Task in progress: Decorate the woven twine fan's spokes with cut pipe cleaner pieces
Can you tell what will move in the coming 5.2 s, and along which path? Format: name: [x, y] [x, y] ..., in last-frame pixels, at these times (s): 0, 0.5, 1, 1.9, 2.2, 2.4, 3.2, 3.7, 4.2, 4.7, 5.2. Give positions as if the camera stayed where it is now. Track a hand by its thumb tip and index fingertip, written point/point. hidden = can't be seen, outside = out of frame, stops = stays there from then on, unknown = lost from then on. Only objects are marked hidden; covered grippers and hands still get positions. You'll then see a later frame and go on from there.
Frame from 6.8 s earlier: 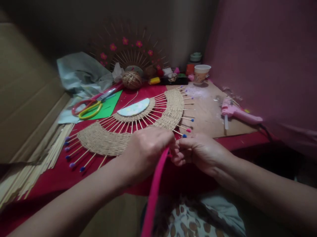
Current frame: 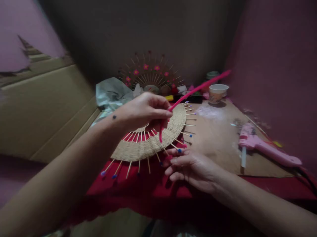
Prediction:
pink pipe cleaner: [187, 95] [149, 110] [153, 105] [137, 117] [130, 113] [134, 113] [146, 111] [140, 112] [159, 145] [126, 120] [115, 120]
left hand: [175, 116]/[170, 120] [144, 135]/[142, 135] [147, 133]/[146, 136] [155, 144]/[153, 146] [154, 144]/[153, 149] [155, 146]/[155, 147] [158, 150]/[154, 155] [158, 151]/[158, 152] [159, 145]/[164, 148] [159, 150]/[165, 147] [157, 148]/[161, 145]
right hand: [171, 165]/[168, 154] [158, 158]/[163, 138] [156, 148]/[160, 129] [159, 147]/[158, 142] [159, 147]/[160, 143] [157, 148]/[160, 143] [160, 153]/[158, 148] [157, 149]/[160, 151] [161, 145]/[163, 147] [163, 146]/[166, 145] [162, 144]/[164, 142]

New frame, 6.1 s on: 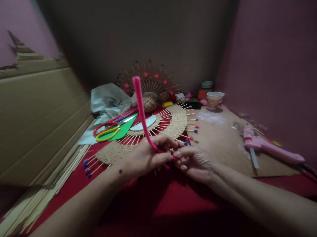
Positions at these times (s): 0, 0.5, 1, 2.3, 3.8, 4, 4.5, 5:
pink pipe cleaner: [144, 122] [160, 111] [151, 113] [143, 113] [214, 128] [208, 122] [211, 131] [213, 120]
left hand: [176, 156]/[177, 149] [174, 155]/[173, 152] [174, 154]/[173, 151] [175, 152]/[171, 153] [179, 155]/[174, 154] [179, 153]/[174, 152] [178, 155]/[176, 158] [176, 153]/[173, 156]
right hand: [175, 159]/[177, 148] [172, 157]/[174, 152] [173, 156]/[176, 150] [176, 156]/[174, 149] [176, 155]/[177, 150] [179, 156]/[178, 149] [178, 156]/[179, 152] [190, 144]/[184, 137]

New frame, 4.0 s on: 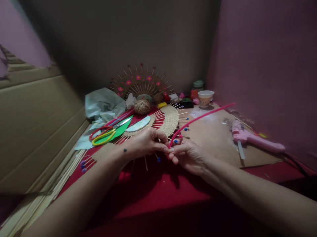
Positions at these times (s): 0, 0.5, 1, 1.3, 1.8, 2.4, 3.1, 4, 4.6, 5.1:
pink pipe cleaner: [196, 119] [199, 127] [199, 117] [196, 150] [208, 164] [209, 166] [211, 164] [207, 163] [173, 160] [185, 204]
left hand: [171, 150]/[167, 150] [170, 152]/[168, 156] [168, 150]/[165, 154] [166, 148]/[164, 152] [170, 146]/[167, 152] [168, 150]/[168, 156] [171, 154]/[170, 158] [168, 156]/[168, 158] [167, 153]/[169, 157] [170, 150]/[173, 154]
right hand: [170, 153]/[170, 147] [170, 153]/[171, 149] [179, 141]/[174, 135] [180, 152]/[171, 149] [168, 156]/[167, 161] [170, 155]/[170, 156] [173, 161]/[172, 165] [171, 157]/[171, 160] [170, 156]/[176, 158] [173, 154]/[184, 158]

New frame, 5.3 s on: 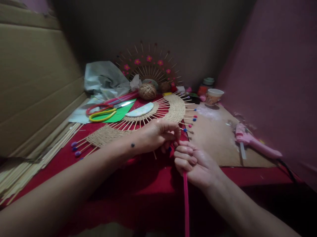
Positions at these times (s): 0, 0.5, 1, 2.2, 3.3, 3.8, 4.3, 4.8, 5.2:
pink pipe cleaner: [186, 191] [185, 199] [203, 196] [179, 145] [197, 180] [198, 177] [209, 186] stops
scissors with yellow and red handles: [109, 110] [109, 110] [109, 110] [109, 110] [109, 110] [110, 109] [132, 144] [168, 207] [176, 204]
left hand: [176, 138]/[177, 143] [178, 139]/[178, 144] [172, 143]/[176, 147] [178, 144]/[176, 147] [136, 109]/[139, 110] [107, 110]/[106, 109] [138, 160]/[137, 158] outside outside
right hand: [177, 143]/[189, 147] [176, 148]/[171, 156] [178, 144]/[176, 151] [177, 143]/[182, 148] [177, 142]/[178, 147] [179, 144]/[177, 143] [180, 145]/[176, 143] [183, 146]/[179, 142] [184, 144]/[181, 141]

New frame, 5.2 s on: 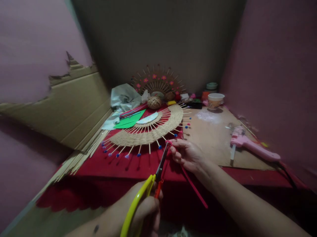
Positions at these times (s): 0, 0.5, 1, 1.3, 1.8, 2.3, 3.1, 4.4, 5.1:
pink pipe cleaner: [189, 179] [188, 179] [189, 180] [189, 180] [189, 179] [186, 174] [188, 176] [158, 136] [157, 133]
scissors with yellow and red handles: [155, 181] [162, 179] [162, 177] [159, 177] [112, 117] [121, 119] [114, 118] stops
woven twine fan with white center: [150, 128] [150, 128] [150, 128] [150, 128] [150, 128] [150, 128] [150, 130] [144, 124] [144, 124]
left hand: [165, 204]/[161, 216] [180, 183]/[171, 192] [174, 180]/[168, 215] [173, 183]/[161, 216] [121, 126]/[117, 128] [124, 123]/[123, 121] [135, 124]/[136, 125] [155, 141]/[162, 142] [149, 135]/[147, 141]
right hand: [172, 144]/[170, 142] [171, 145]/[171, 143] [172, 146]/[174, 144] [174, 144]/[172, 144] [169, 141]/[171, 143] [171, 142]/[175, 143] [180, 145]/[178, 145] [159, 135]/[156, 146] [169, 123]/[162, 138]

